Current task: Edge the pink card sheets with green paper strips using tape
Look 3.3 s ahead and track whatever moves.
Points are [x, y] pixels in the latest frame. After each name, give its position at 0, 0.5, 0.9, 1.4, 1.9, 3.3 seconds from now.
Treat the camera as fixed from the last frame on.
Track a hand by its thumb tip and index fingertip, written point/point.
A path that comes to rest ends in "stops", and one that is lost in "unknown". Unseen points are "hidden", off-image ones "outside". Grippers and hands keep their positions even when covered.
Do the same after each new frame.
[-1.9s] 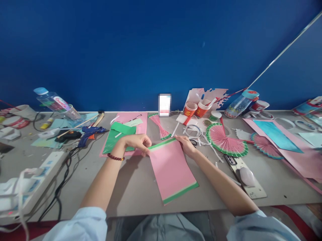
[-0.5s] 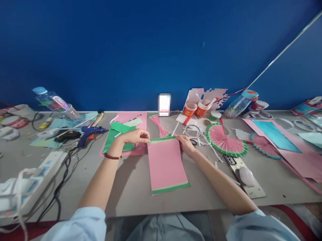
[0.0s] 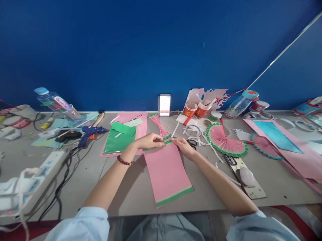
pink card sheet with green edges: [168, 171] [165, 156] [158, 146] [160, 149] [161, 150] [168, 155]
left hand: [165, 145]/[163, 147] [159, 134]/[159, 134] [147, 127]/[150, 122] [147, 134]/[150, 127] [149, 136]/[151, 133] [141, 134]/[147, 124]
right hand: [172, 139]/[171, 146] [179, 134]/[174, 142] [177, 140]/[175, 140] [178, 139]/[177, 140] [181, 137]/[179, 137] [179, 140]/[176, 139]

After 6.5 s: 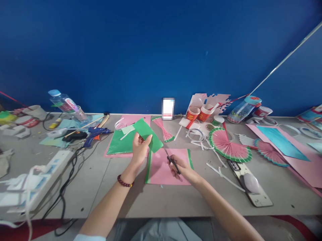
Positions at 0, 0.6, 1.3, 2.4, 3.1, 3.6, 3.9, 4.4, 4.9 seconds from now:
left hand: [152, 136]/[147, 137] [152, 136]/[148, 136] [153, 136]/[149, 136] [153, 137]/[150, 134] [154, 137]/[149, 134] [154, 137]/[149, 133] [154, 137]/[149, 133] [157, 138]/[152, 135] [159, 139]/[153, 138]

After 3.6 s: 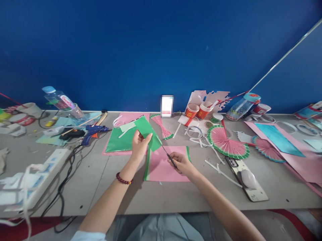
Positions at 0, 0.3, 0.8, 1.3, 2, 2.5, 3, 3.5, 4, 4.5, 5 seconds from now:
green paper rectangle: [148, 133] [148, 133] [150, 135] [152, 136] [152, 137] [155, 138] [156, 138] [157, 140] [160, 141] [162, 142] [163, 143]
left hand: [152, 134]/[148, 131] [152, 135]/[148, 130] [155, 136]/[150, 133] [158, 137]/[151, 136] [158, 137]/[152, 135] [159, 139]/[155, 134] [160, 140]/[156, 135] [162, 141]/[158, 136] [165, 143]/[160, 139] [167, 147]/[163, 140] [168, 148]/[164, 141]

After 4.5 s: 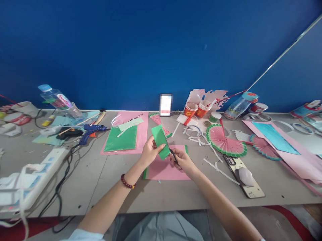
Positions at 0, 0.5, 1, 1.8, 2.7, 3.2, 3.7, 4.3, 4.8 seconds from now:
green paper rectangle: [160, 141] [162, 142] [163, 142] [162, 145] [136, 131] [131, 125] [132, 128] stops
black-handled scissors: [171, 151] [172, 151] [172, 150] [174, 146] [191, 140] [190, 142] [189, 144] stops
thin green paper strip: hidden hidden hidden [156, 141] [156, 141] [156, 141] [155, 140] [155, 139] [154, 135]
left hand: [166, 145]/[161, 139] [167, 147]/[162, 140] [169, 148]/[164, 141] [167, 145]/[162, 139] [135, 129]/[131, 138] [146, 134]/[145, 127] [151, 141]/[155, 140] stops
right hand: [168, 153]/[171, 156] [168, 152]/[171, 156] [170, 151]/[172, 155] [174, 148]/[174, 152] [189, 144]/[192, 147] [189, 145]/[193, 149] [188, 146]/[192, 147] [188, 146]/[186, 144] [160, 145]/[158, 143]

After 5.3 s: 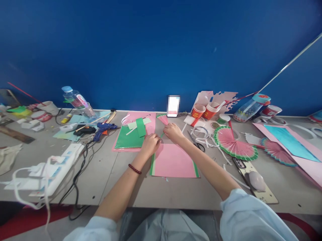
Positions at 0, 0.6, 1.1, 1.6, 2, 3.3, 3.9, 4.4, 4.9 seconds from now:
pink card sheet with green edges: [174, 161] [174, 161] [174, 161] [176, 162] [174, 159] [183, 170] [172, 138] stops
thin green paper strip: [162, 137] [162, 137] [185, 133] [193, 158] [198, 147] hidden [201, 135] [192, 150] [181, 158]
left hand: [160, 141]/[161, 141] [159, 140]/[161, 141] [163, 140]/[164, 139] [165, 150]/[166, 146] [161, 151]/[159, 151] [169, 160]/[164, 157] [164, 144]/[159, 141] [164, 146]/[161, 141] [170, 172]/[169, 164]
right hand: [165, 132]/[165, 133] [165, 133]/[164, 134] [187, 120]/[183, 122] [203, 144]/[202, 144] [206, 145]/[202, 144] unknown

